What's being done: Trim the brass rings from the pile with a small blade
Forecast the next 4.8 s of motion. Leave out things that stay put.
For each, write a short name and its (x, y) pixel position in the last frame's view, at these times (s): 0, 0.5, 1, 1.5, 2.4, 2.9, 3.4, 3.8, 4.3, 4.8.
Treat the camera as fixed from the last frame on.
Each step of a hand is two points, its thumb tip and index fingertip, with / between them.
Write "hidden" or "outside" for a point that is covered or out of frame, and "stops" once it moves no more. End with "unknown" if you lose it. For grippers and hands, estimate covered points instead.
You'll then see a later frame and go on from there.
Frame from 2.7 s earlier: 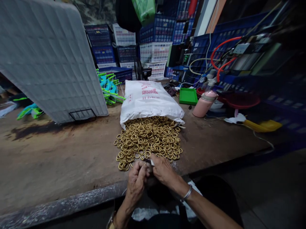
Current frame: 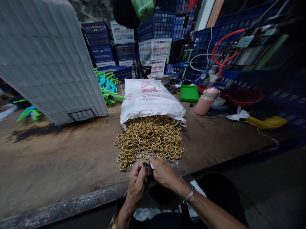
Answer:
small blade with white handle: (150, 165) (148, 153) (150, 154) (151, 161) (155, 161) (154, 165) (158, 162) (153, 158) (157, 156) (163, 159)
handful of brass rings: hidden (140, 181) (139, 173) hidden hidden hidden hidden (155, 196) (151, 184) (148, 174)
brass ring: hidden (143, 160) (144, 157) (143, 160) (148, 163) (149, 162) (161, 179) hidden hidden hidden
left hand: (146, 165)/(145, 172) (141, 166)/(144, 169) (141, 161)/(142, 162) (146, 161)/(147, 167) (149, 163)/(149, 169) (149, 162)/(149, 166) (159, 177)/(159, 184) (158, 179)/(161, 182) (152, 167)/(151, 167) (157, 168)/(157, 171)
right hand: (157, 170)/(149, 165) (154, 155)/(151, 151) (156, 159)/(152, 154) (151, 162)/(149, 161) (149, 160)/(151, 166) (156, 167)/(151, 165) (165, 167)/(159, 162) (158, 161)/(155, 156) (156, 159)/(156, 160) (157, 163)/(158, 166)

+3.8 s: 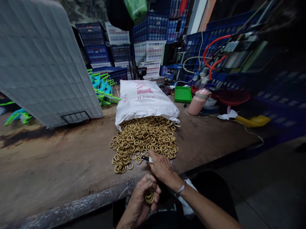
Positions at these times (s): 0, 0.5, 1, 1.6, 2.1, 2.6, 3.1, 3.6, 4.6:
small blade with white handle: (148, 158) (152, 157) (157, 160) (159, 163) (154, 170) (155, 171) (150, 163) (148, 163) (153, 160)
handful of brass rings: (149, 197) (145, 185) (142, 175) (143, 177) hidden hidden hidden hidden hidden
brass ring: hidden (148, 162) (151, 168) (152, 169) (150, 170) (150, 171) hidden hidden hidden
left hand: (152, 179)/(155, 182) (146, 168)/(146, 168) (151, 169)/(152, 172) (151, 169)/(152, 173) (151, 168)/(150, 172) (152, 171)/(151, 178) (162, 194)/(162, 198) unknown
right hand: (153, 161)/(150, 157) (151, 160)/(151, 161) (152, 164)/(152, 166) (155, 162)/(155, 169) (160, 174)/(154, 170) (160, 174)/(155, 173) (156, 165)/(152, 161) (156, 163)/(152, 161) (148, 164)/(149, 167)

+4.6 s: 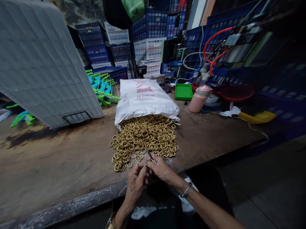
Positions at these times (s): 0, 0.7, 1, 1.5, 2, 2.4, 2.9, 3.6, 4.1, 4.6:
small blade with white handle: (152, 158) (151, 170) (148, 162) (137, 158) (151, 159) (152, 164) (151, 165) (147, 163) (138, 154) (146, 155)
brass ring: (146, 165) (146, 170) (149, 178) hidden hidden hidden hidden hidden hidden hidden
left hand: (148, 165)/(149, 170) (148, 168)/(147, 173) (146, 176)/(148, 183) (133, 173)/(135, 173) (143, 166)/(145, 171) (148, 170)/(148, 172) (145, 168)/(145, 173) (145, 170)/(145, 178) (136, 171)/(138, 168) (135, 164)/(135, 162)
right hand: (147, 162)/(148, 165) (156, 175)/(150, 172) (154, 166)/(149, 162) (142, 161)/(139, 155) (145, 162)/(146, 165) (146, 164)/(148, 170) (152, 167)/(149, 169) (153, 167)/(149, 163) (142, 157)/(142, 152) (144, 158)/(144, 158)

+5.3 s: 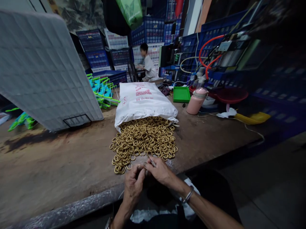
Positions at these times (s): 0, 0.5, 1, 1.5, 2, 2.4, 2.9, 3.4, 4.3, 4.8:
small blade with white handle: (152, 162) (151, 165) (146, 168) (141, 154) (140, 155) (145, 165) (148, 160) (150, 159) (139, 161) (140, 159)
handful of brass rings: hidden hidden hidden (132, 183) (130, 179) (132, 180) (135, 181) (139, 183) (131, 188) (127, 184)
left hand: (146, 169)/(147, 171) (144, 166)/(144, 171) (143, 168)/(143, 175) (134, 168)/(136, 171) (131, 167)/(132, 168) (138, 165)/(140, 169) (143, 167)/(144, 173) (142, 166)/(145, 170) (132, 172)/(136, 177) (128, 170)/(130, 173)
right hand: (145, 164)/(149, 169) (150, 166)/(148, 170) (152, 172)/(147, 169) (146, 157)/(144, 153) (146, 157)/(143, 153) (145, 166)/(142, 163) (143, 162)/(144, 168) (145, 159)/(144, 165) (145, 164)/(142, 157) (142, 162)/(141, 157)

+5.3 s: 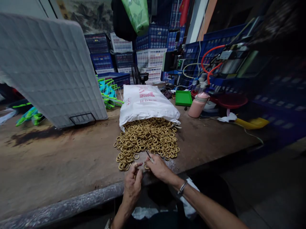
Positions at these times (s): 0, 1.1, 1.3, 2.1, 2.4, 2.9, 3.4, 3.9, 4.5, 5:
small blade with white handle: (150, 157) (156, 155) (154, 161) (153, 151) (157, 149) (159, 151) (156, 155) (155, 153) (154, 154) (153, 160)
brass ring: (147, 167) (150, 161) (150, 158) hidden hidden hidden hidden hidden hidden hidden
brass ring: hidden hidden hidden (153, 155) (153, 154) (148, 154) (148, 159) stops
left hand: (143, 169)/(142, 164) (150, 159)/(151, 167) (149, 157)/(149, 164) (147, 164)/(148, 165) (143, 163)/(144, 166) (146, 156)/(147, 156) unknown
right hand: (147, 160)/(146, 163) (152, 155)/(152, 163) (154, 162)/(152, 164) (159, 153)/(155, 149) (157, 151)/(155, 151) (150, 151)/(151, 157) (149, 155)/(147, 154) (148, 154)/(149, 160) (148, 155)/(149, 161) (152, 162)/(151, 165)

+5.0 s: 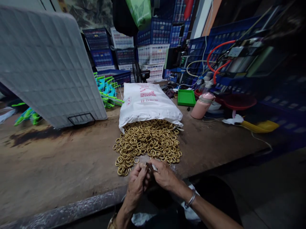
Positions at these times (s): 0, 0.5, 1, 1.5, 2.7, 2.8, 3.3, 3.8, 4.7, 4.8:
small blade with white handle: (153, 167) (152, 164) (153, 152) (154, 160) (155, 162) (154, 162) (154, 165) (148, 163) (144, 158) (148, 158)
handful of brass rings: hidden hidden (139, 180) hidden hidden hidden hidden hidden (133, 185) hidden
brass ring: hidden hidden hidden hidden (147, 167) (146, 167) (147, 165) (148, 175) hidden hidden
left hand: (146, 165)/(147, 172) (148, 169)/(148, 178) (142, 166)/(143, 169) (142, 163)/(143, 168) (148, 166)/(147, 173) (147, 166)/(147, 173) (146, 165)/(147, 172) (147, 174)/(148, 181) (135, 172)/(135, 173) (137, 170)/(137, 170)
right hand: (152, 168)/(151, 172) (159, 169)/(152, 167) (158, 154)/(156, 153) (156, 160)/(152, 160) (148, 161)/(151, 167) (148, 161)/(151, 168) (152, 166)/(151, 169) (154, 167)/(149, 163) (144, 160)/(141, 160) (144, 161)/(143, 163)

